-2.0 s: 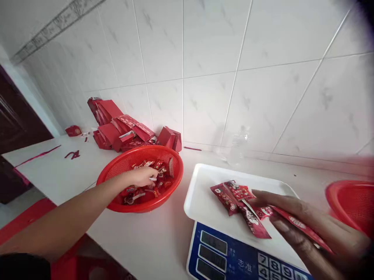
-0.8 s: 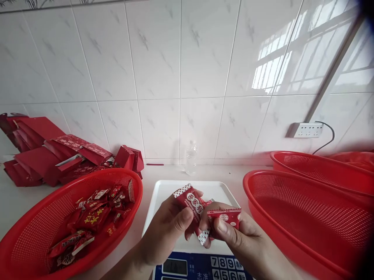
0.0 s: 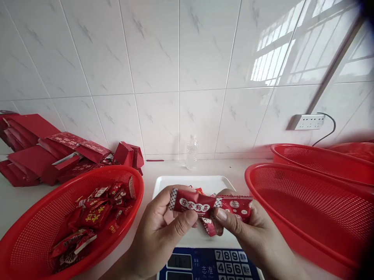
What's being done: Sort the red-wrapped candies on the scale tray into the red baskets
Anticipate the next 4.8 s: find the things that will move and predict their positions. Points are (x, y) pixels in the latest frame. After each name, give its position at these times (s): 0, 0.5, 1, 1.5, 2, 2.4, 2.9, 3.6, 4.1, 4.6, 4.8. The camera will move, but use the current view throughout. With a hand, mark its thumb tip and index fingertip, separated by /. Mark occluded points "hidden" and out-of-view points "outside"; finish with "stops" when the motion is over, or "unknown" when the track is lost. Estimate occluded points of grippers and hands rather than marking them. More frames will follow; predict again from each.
red polka-dot candy: (235, 208) (237, 204) (236, 206) (260, 233) (244, 220) (245, 222) (228, 212) (208, 209) (199, 208) (156, 203) (145, 196)
dark red candy with checkered ends: (195, 205) (200, 211) (199, 213) (194, 210) (199, 215) (199, 216) (190, 207) (174, 194) (171, 188) (167, 183) (162, 177)
left hand: (196, 209)/(195, 196) (202, 220)/(189, 186) (191, 209)/(184, 185) (194, 215)/(185, 190) (194, 215)/(201, 203) (191, 211)/(192, 196) (200, 211)/(189, 184) (198, 210)/(203, 202) (199, 203)/(202, 206) (155, 182)/(154, 182) (146, 173)/(147, 175)
right hand: (212, 207)/(218, 232) (214, 208)/(210, 220) (215, 212)/(213, 228) (223, 217)/(216, 214) (211, 221)/(224, 218) (212, 224)/(225, 218) (208, 227)/(212, 205) (198, 231)/(197, 221) (201, 220)/(208, 243) (217, 190)/(215, 195) (205, 202)/(200, 190)

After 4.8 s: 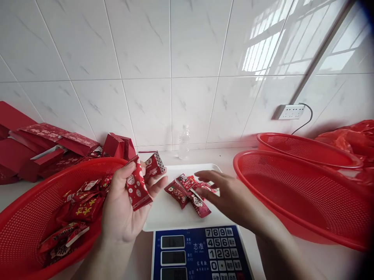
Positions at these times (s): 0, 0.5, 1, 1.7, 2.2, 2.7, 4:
red polka-dot candy: (137, 185) (143, 186) (146, 185) (145, 190) (145, 192) (146, 194) (169, 217)
dark red candy with checkered ends: (154, 166) (159, 169) (159, 168) (160, 171) (161, 173) (161, 174) (186, 185)
red candy with white label: (199, 204) (199, 204) (199, 204) (200, 200) (303, 215) stops
red patterned candy: (205, 189) (208, 192) (260, 175) hidden hidden hidden hidden
left hand: (137, 163)/(138, 164) (144, 165)/(144, 167) (148, 163)/(146, 165) (145, 170)/(147, 170) (145, 172)/(148, 173) (147, 172)/(151, 176) (180, 196)/(172, 165)
right hand: (197, 188)/(193, 178) (211, 197)/(197, 188) (257, 176)/(249, 168) (203, 195)/(196, 196) (202, 188)/(200, 172) (174, 203)/(170, 194) (193, 189)/(193, 209)

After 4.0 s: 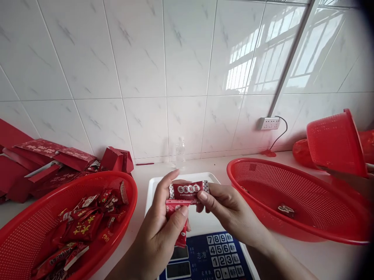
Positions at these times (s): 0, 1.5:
red polka-dot candy: (177, 218) (175, 194)
left hand: (186, 198)/(175, 173) (173, 180)/(164, 167)
right hand: (196, 191)/(196, 211) (197, 181)/(206, 195)

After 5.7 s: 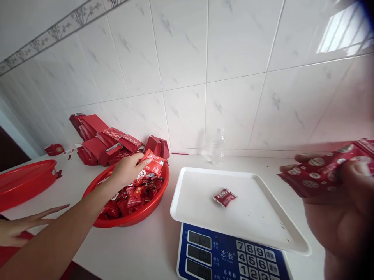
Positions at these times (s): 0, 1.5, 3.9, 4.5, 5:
red polka-dot candy: (321, 171) (334, 170) (221, 191) (220, 193) (230, 197)
large red packet with gold print: (153, 164) (221, 207) (219, 212) stops
left hand: (148, 160)/(140, 167) (211, 199)/(210, 189) (217, 186)/(216, 197) (213, 185)/(213, 198) (220, 194)/(236, 206)
right hand: (335, 156)/(332, 153) (353, 156)/(333, 153) unknown

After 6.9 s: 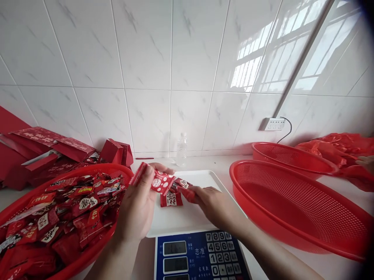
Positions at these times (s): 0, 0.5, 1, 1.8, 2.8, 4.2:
red polka-dot candy: (157, 180) (171, 189) (148, 179) (160, 177) (162, 179) (163, 183)
small bright red candy: (204, 197) (204, 197) (204, 197) (204, 197) (212, 180) hidden
large red packet with gold print: (188, 194) (197, 194) (177, 177) (204, 184) (258, 192) (258, 192)
red candy with white heart label: (182, 184) (182, 184) (182, 184) (182, 184) (182, 184) (208, 173)
red candy with white lettered panel: (171, 200) (171, 200) (171, 200) (171, 200) (171, 200) (207, 184)
left hand: (153, 165)/(164, 171) (191, 185)/(194, 193) (172, 174)/(175, 174) (173, 171)/(175, 176) (174, 172)/(173, 180) (169, 181)/(167, 168)
right hand: (192, 195)/(187, 195) (200, 199)/(191, 200) (190, 180)/(185, 190) (215, 189)/(210, 198) (216, 186)/(210, 182) (202, 175)/(202, 174)

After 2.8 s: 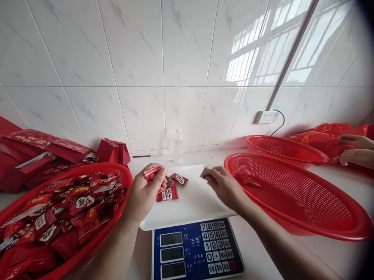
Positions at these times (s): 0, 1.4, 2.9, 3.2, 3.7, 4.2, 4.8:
red polka-dot candy: (153, 173) (155, 178) (204, 160) (207, 157) (191, 187) (192, 169) (188, 173)
red candy with white heart label: (179, 179) (201, 168) hidden hidden hidden hidden hidden
red candy with white lettered panel: (167, 194) (201, 177) hidden hidden hidden hidden hidden
left hand: (166, 167)/(167, 175) (163, 176)/(161, 164) (165, 166)/(162, 165) (173, 172)/(173, 173) (173, 184)/(177, 203) (166, 172)/(166, 191) (164, 173)/(167, 191)
right hand: (211, 179)/(205, 176) (196, 169)/(197, 169) (213, 165)/(209, 173) (214, 165)/(209, 173) (207, 188)/(208, 204) (203, 169)/(206, 185) (195, 165)/(196, 161)

